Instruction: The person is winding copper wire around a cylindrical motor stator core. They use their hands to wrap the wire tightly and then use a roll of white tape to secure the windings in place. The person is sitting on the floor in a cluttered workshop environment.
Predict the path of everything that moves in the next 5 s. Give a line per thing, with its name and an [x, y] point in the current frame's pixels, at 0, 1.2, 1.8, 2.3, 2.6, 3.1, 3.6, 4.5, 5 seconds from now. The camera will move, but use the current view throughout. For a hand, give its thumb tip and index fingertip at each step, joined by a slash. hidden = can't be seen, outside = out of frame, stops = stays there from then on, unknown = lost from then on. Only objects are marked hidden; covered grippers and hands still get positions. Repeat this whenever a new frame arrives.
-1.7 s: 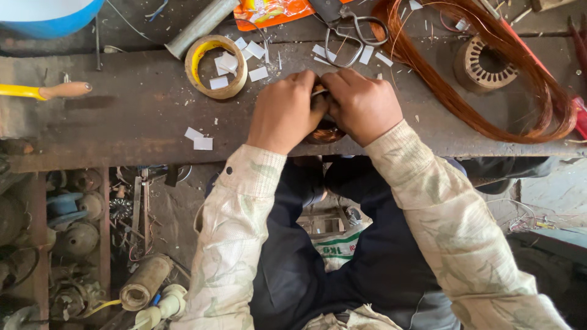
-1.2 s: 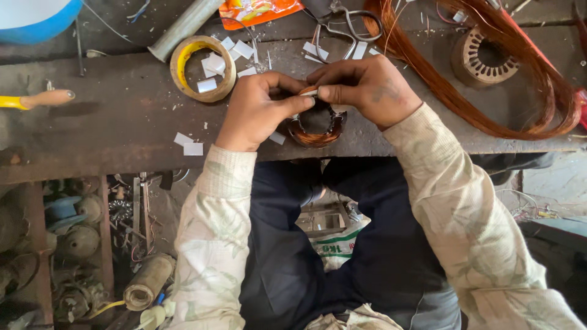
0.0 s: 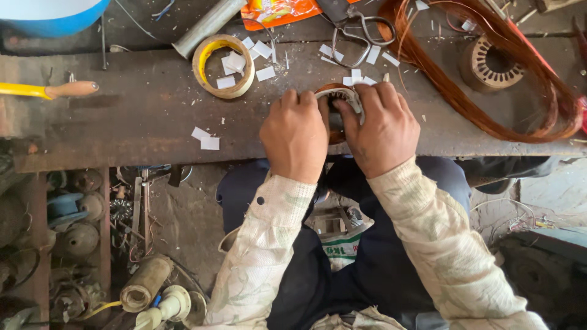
roll of white tape with yellow core: [223, 67] [223, 67] [219, 54] [348, 56] [350, 85] [374, 77] [370, 88] [374, 74] [373, 77]
left hand: [313, 103]/[308, 102] [317, 91]/[301, 74] [240, 86]/[228, 74] [324, 107]/[315, 85] [317, 82]/[302, 40] [357, 115]/[350, 90] [342, 125]/[331, 114] [350, 115]/[339, 87] [332, 92]/[323, 96]
right hand: [345, 99]/[355, 94] [355, 86]/[359, 58] [398, 67]/[397, 52] [343, 117]/[344, 76] [346, 142]/[345, 114] [353, 134]/[358, 84] [350, 142]/[350, 98] [353, 114]/[367, 74] [356, 108]/[368, 80]

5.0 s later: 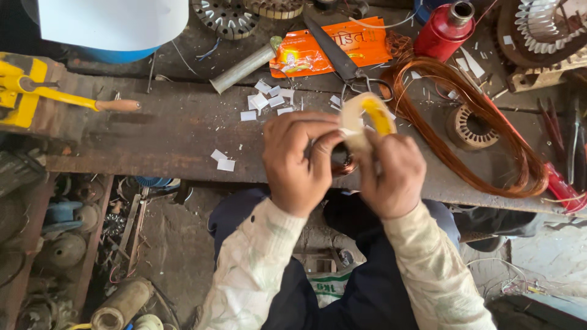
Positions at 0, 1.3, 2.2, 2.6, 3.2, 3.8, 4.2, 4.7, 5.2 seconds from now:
roll of white tape with yellow core: [368, 124] [341, 63] [275, 89] stops
strip of white tape: hidden [287, 112] [281, 81] [313, 90] [343, 110] [335, 117] [343, 122] [347, 119] [348, 112]
left hand: [338, 132]/[331, 134] [256, 143]/[251, 139] [256, 101]/[255, 93] [279, 102]/[282, 97] [322, 109]/[326, 102] [329, 121]/[330, 118] [332, 129]/[333, 125] [326, 125]/[321, 119] [316, 117]/[316, 114]
right hand: [354, 147]/[364, 126] [350, 88]/[349, 79] [321, 171]/[313, 157] [347, 237]/[337, 219] [338, 122]/[346, 91] [346, 123]/[343, 107] [364, 129]/[354, 94] [365, 124]/[358, 107] [373, 113]/[372, 107]

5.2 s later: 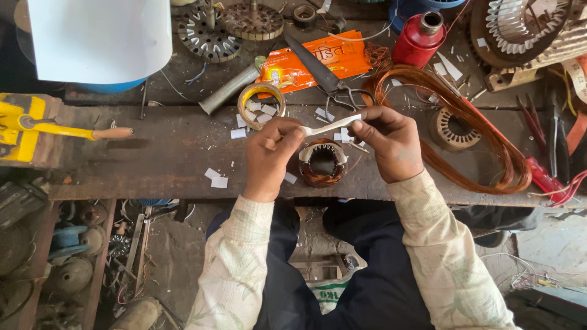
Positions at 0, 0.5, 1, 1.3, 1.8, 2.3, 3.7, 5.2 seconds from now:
small stator with copper windings: [323, 163] [323, 163] [323, 163] [323, 163] [325, 160] [325, 152] [310, 147] [310, 147]
strip of white tape: [332, 126] [324, 129] [371, 96] [390, 79] [398, 67] [375, 76] [366, 152] [321, 166]
left hand: [301, 133]/[302, 130] [298, 128]/[297, 127] [267, 121]/[251, 103] [337, 203]/[339, 188] [342, 182]/[333, 170] [299, 161]/[311, 158] [307, 183]/[300, 159] [298, 175]/[292, 176]
right hand: [356, 125]/[355, 120] [353, 127]/[355, 131] [397, 102]/[402, 110] [416, 95]/[418, 108] [423, 87]/[419, 96] [404, 93]/[402, 92] [405, 157]/[401, 154] [346, 159]/[344, 153]

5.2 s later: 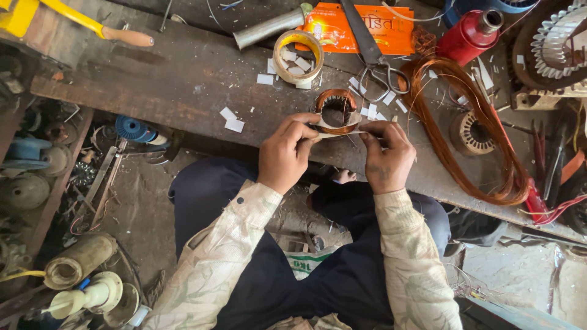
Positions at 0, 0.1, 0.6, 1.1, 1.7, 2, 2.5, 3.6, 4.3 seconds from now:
left hand: [315, 136]/[309, 135] [315, 134]/[309, 134] [318, 125]/[312, 122] [319, 126]/[310, 117] [327, 137]/[335, 124] [323, 133]/[334, 120] [328, 136]/[333, 120] [330, 139]/[335, 123] [325, 141]/[327, 123]
right hand: [366, 134]/[367, 128] [366, 133]/[367, 126] [364, 123]/[368, 119] [361, 119]/[368, 114] [346, 137]/[352, 133] [343, 134]/[346, 124] [361, 133]/[345, 114] [352, 136]/[347, 119] [353, 137]/[342, 123]

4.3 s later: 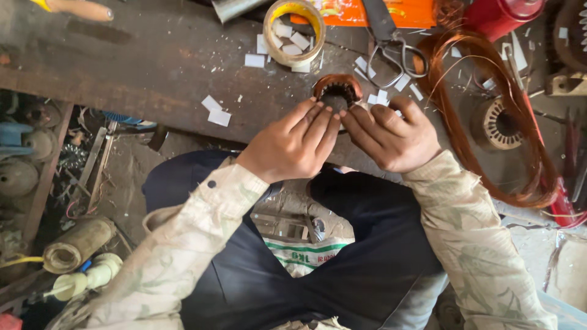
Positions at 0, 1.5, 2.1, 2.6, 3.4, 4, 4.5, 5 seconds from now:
left hand: [326, 134]/[330, 113] [333, 129]/[336, 106] [315, 118]/[310, 103] [318, 108]/[317, 106] [314, 133]/[327, 112] [316, 134]/[329, 111] [307, 126]/[322, 108] [301, 116]/[318, 108]
right hand: [361, 128]/[348, 112] [344, 137]/[351, 113] [359, 122]/[370, 111] [368, 121]/[373, 117] [347, 136]/[354, 119] [343, 135]/[343, 114] [346, 134]/[340, 111] [347, 130]/[337, 112]

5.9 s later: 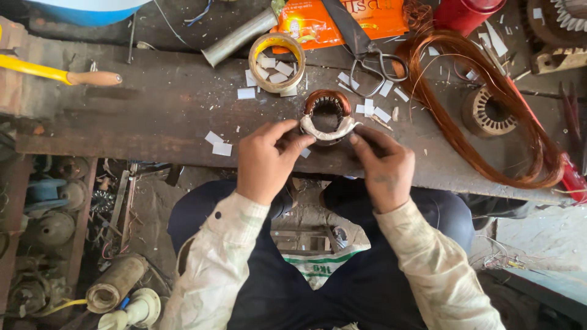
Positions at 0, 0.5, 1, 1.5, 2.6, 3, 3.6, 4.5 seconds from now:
small stator with copper windings: [327, 116] [330, 119] [329, 116] [326, 116] [322, 117] [340, 99] [323, 134] [326, 133]
strip of white tape: [327, 135] [331, 139] [330, 137] [327, 136] [318, 136] [322, 98] [331, 115] [329, 109]
left hand: [313, 138]/[297, 122] [315, 139]/[306, 121] [318, 137]/[305, 121] [318, 142]/[308, 115] [337, 155]/[333, 159] [329, 135]/[305, 118] [319, 118]/[314, 102] [323, 111]/[320, 105]
right hand: [355, 138]/[361, 129] [352, 139]/[355, 120] [351, 142]/[355, 124] [349, 140]/[341, 109] [316, 112]/[316, 78] [350, 105]/[369, 81] [326, 173]/[332, 155] [334, 113]/[334, 98]

